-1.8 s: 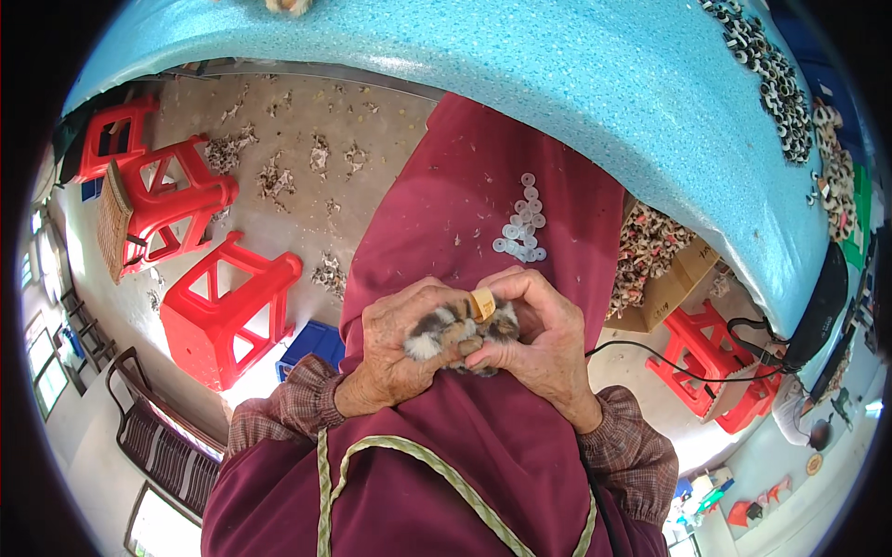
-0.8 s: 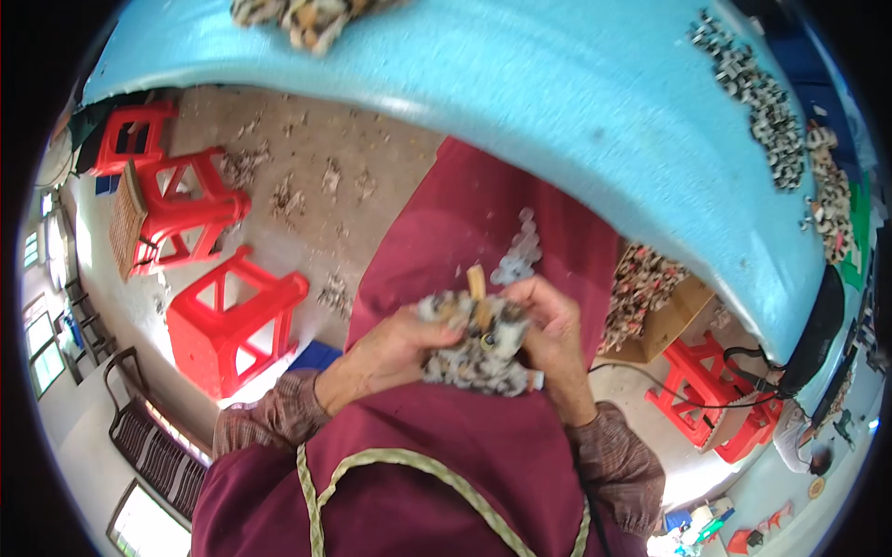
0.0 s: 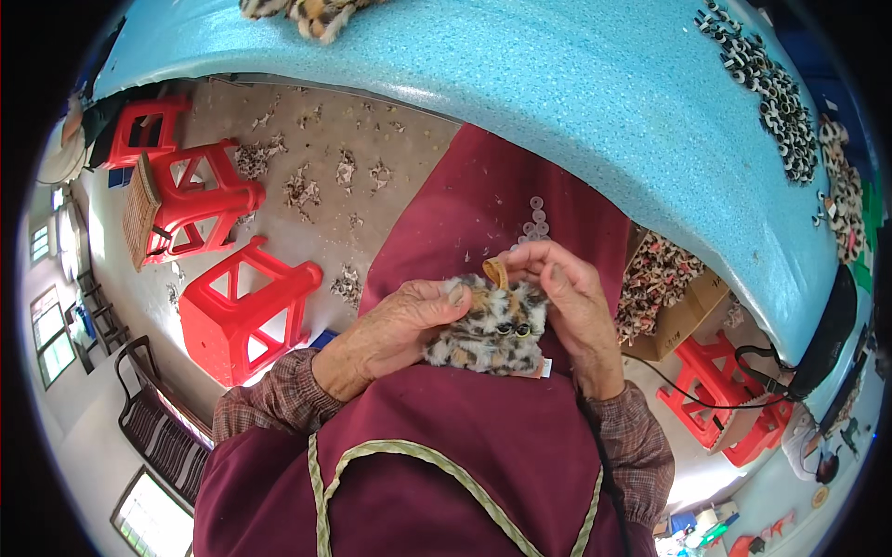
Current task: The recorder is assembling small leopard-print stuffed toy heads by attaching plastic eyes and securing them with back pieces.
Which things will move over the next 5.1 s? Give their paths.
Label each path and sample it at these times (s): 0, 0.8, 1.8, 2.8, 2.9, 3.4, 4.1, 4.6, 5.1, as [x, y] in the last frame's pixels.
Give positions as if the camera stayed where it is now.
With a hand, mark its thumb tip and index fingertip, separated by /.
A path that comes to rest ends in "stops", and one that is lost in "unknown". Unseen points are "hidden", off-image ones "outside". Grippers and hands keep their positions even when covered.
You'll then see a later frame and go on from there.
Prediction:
leopard-print toy head with yellow-rimmed eyes: [488, 329] [482, 331] [487, 342] [476, 315] [483, 310] [463, 290] [489, 291] [474, 295] [470, 307]
small black-and-white plastic toy eye: hidden hidden hidden [838, 233] [838, 233] [807, 221] [793, 262] [546, 280] [484, 296]
left hand: [461, 286]/[494, 299] [464, 288]/[492, 295] [470, 337]/[499, 320] [449, 293]/[477, 271] [456, 284]/[483, 263] [438, 267]/[460, 235] [457, 271]/[484, 248] [453, 267]/[484, 259] [462, 270]/[486, 273]
right hand: [524, 270]/[511, 253] [500, 276]/[494, 271] [496, 288]/[489, 289] [728, 299]/[729, 291] [791, 288]/[792, 279] [796, 220]/[803, 208] [789, 257]/[791, 252] [542, 285]/[540, 260] [506, 306]/[504, 279]

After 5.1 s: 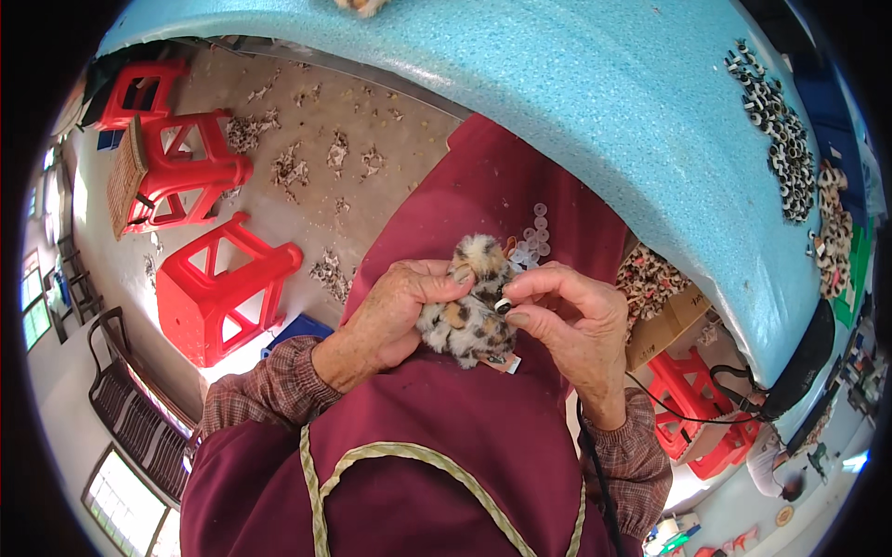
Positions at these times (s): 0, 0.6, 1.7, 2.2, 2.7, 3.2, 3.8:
leopard-print toy head with yellow-rimmed eyes: [470, 309] [472, 318] [458, 372] [447, 372] [437, 372] [427, 383] [461, 371]
left hand: [466, 272]/[487, 276] [476, 299]/[478, 303] [427, 373]/[436, 366] [414, 375]/[428, 364] [401, 356]/[409, 360] [396, 355]/[440, 356] [425, 367]/[447, 363]
right hand: [509, 312]/[510, 286] [502, 316]/[510, 298] [480, 403]/[481, 386] [482, 424]/[458, 400] [474, 433]/[444, 407] [460, 397]/[453, 386] [552, 210]/[549, 200]

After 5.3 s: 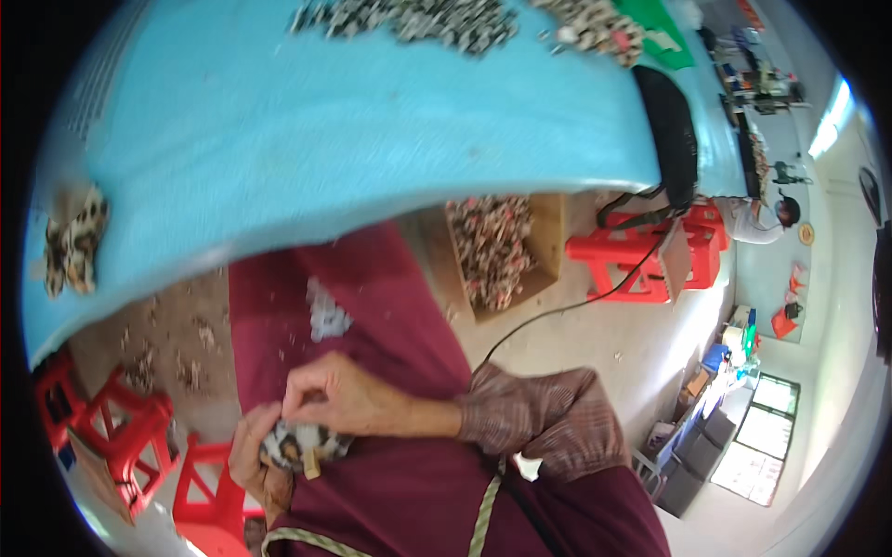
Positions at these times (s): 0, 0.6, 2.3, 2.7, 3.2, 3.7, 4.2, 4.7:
leopard-print toy head with yellow-rimmed eyes: [304, 444] [321, 413] outside outside outside outside hidden hidden
leopard-print toy head with pink patch: [619, 39] [619, 39] [619, 39] [612, 47] [636, 67] [267, 271] [247, 363] [269, 369]
left hand: [284, 439]/[273, 410] [300, 420]/[306, 395] [316, 371]/[329, 356] [288, 358]/[294, 353] [294, 348]/[303, 343] [263, 309]/[264, 285] [219, 364]/[230, 359] [254, 367]/[261, 345]
right hand: [292, 418]/[293, 413] [331, 430]/[325, 408] [712, 48]/[695, 39] [622, 67]/[626, 49] [628, 69]/[636, 63] [309, 313]/[320, 288] [260, 321]/[241, 307] [258, 337]/[252, 325]

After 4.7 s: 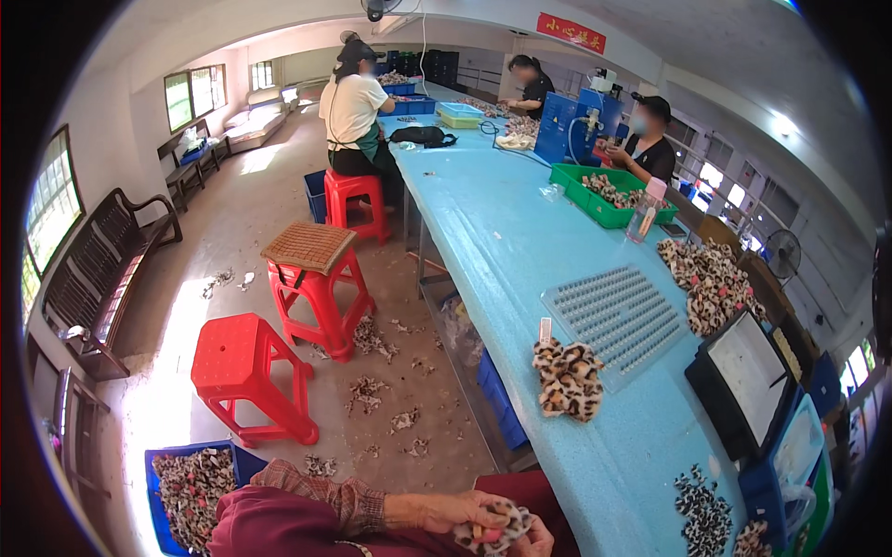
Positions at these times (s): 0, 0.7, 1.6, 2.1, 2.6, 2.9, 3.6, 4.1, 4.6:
leopard-print toy head with pink patch: [493, 529] [498, 517] [491, 514] [491, 525] [494, 531] [498, 531] [481, 530] [475, 543] [478, 542]
left hand: [503, 523]/[509, 522] [494, 511]/[512, 497] [493, 515]/[500, 499] [492, 522]/[504, 519] [489, 532]/[498, 518] [501, 535]/[509, 524] [478, 532]/[487, 523] [484, 532]/[486, 528] [482, 531]/[485, 533]
right hand: [516, 521]/[511, 511] [530, 512]/[524, 500] [519, 525]/[541, 516] [507, 531]/[506, 536] [490, 540]/[498, 542] [502, 542]/[501, 546] [484, 540]/[497, 538] [475, 541]/[493, 524] [481, 538]/[491, 527]

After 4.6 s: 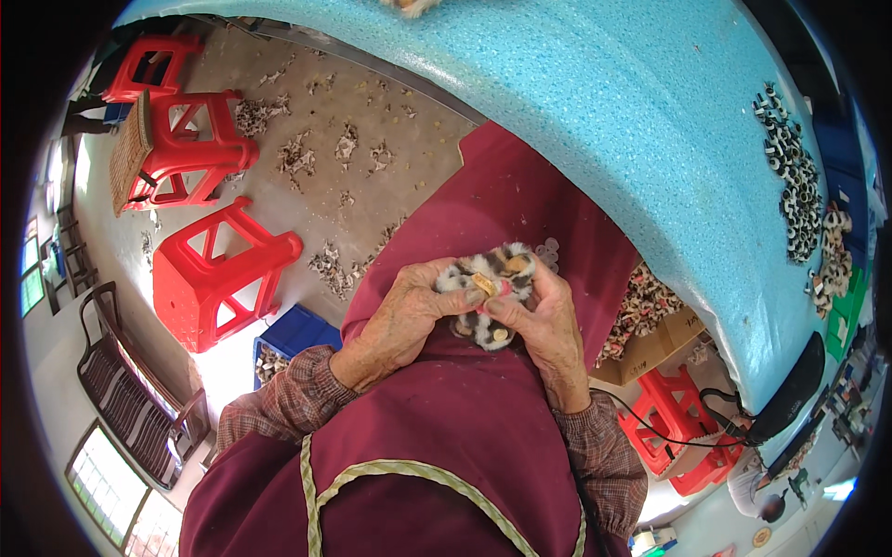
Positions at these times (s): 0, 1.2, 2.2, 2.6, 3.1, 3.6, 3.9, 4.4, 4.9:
leopard-print toy head with pink patch: [488, 292] [485, 300] [451, 239] [453, 242] [463, 256] [484, 308] [488, 291] [579, 313] [566, 293]
leopard-print plush piece with white label: [411, 6] [411, 6] hidden [92, 456] [72, 401] hidden hidden hidden hidden
left hand: [479, 285]/[490, 272] [438, 266]/[422, 231] unknown
right hand: [483, 298]/[492, 262] [472, 298]/[473, 275] [409, 248]/[391, 230] [411, 254]/[393, 234] [410, 244]/[394, 220] [453, 286]/[440, 253] [497, 289]/[490, 245] [612, 309]/[595, 273] [588, 284]/[580, 258]

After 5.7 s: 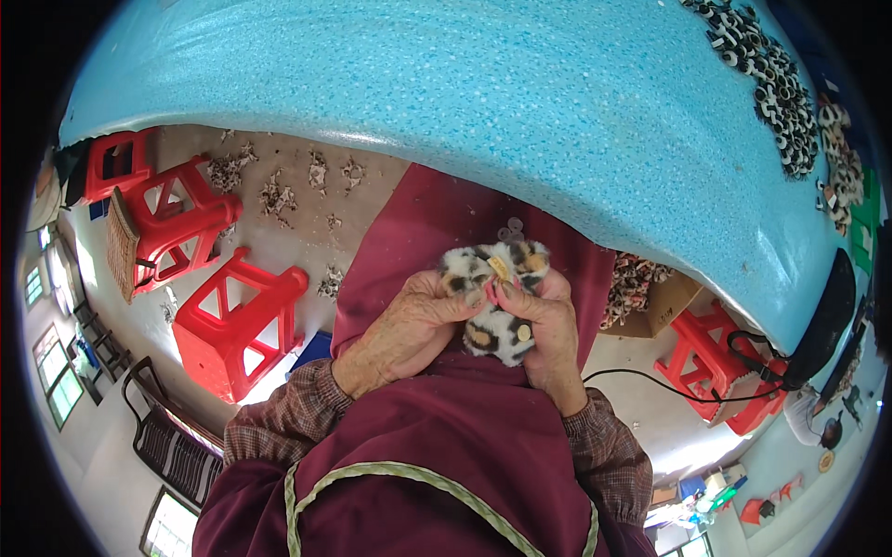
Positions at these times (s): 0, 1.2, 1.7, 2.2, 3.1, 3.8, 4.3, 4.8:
leopard-print toy head with pink patch: [495, 298] [471, 303] [470, 317] [456, 313] hidden [497, 316] [491, 310] [475, 308]
left hand: [478, 288]/[495, 285] [467, 294]/[476, 280] [481, 319]/[490, 298] [462, 303]/[468, 282] [461, 303]/[473, 274] [488, 310]/[503, 298] [486, 318]/[475, 317] [469, 315]/[460, 306]
right hand: [498, 285]/[494, 261] [502, 293]/[499, 258] [497, 295]/[494, 290] [487, 292]/[487, 286] [489, 310]/[495, 277] [529, 308]/[513, 278] [492, 314]/[502, 287] [481, 304]/[503, 282]

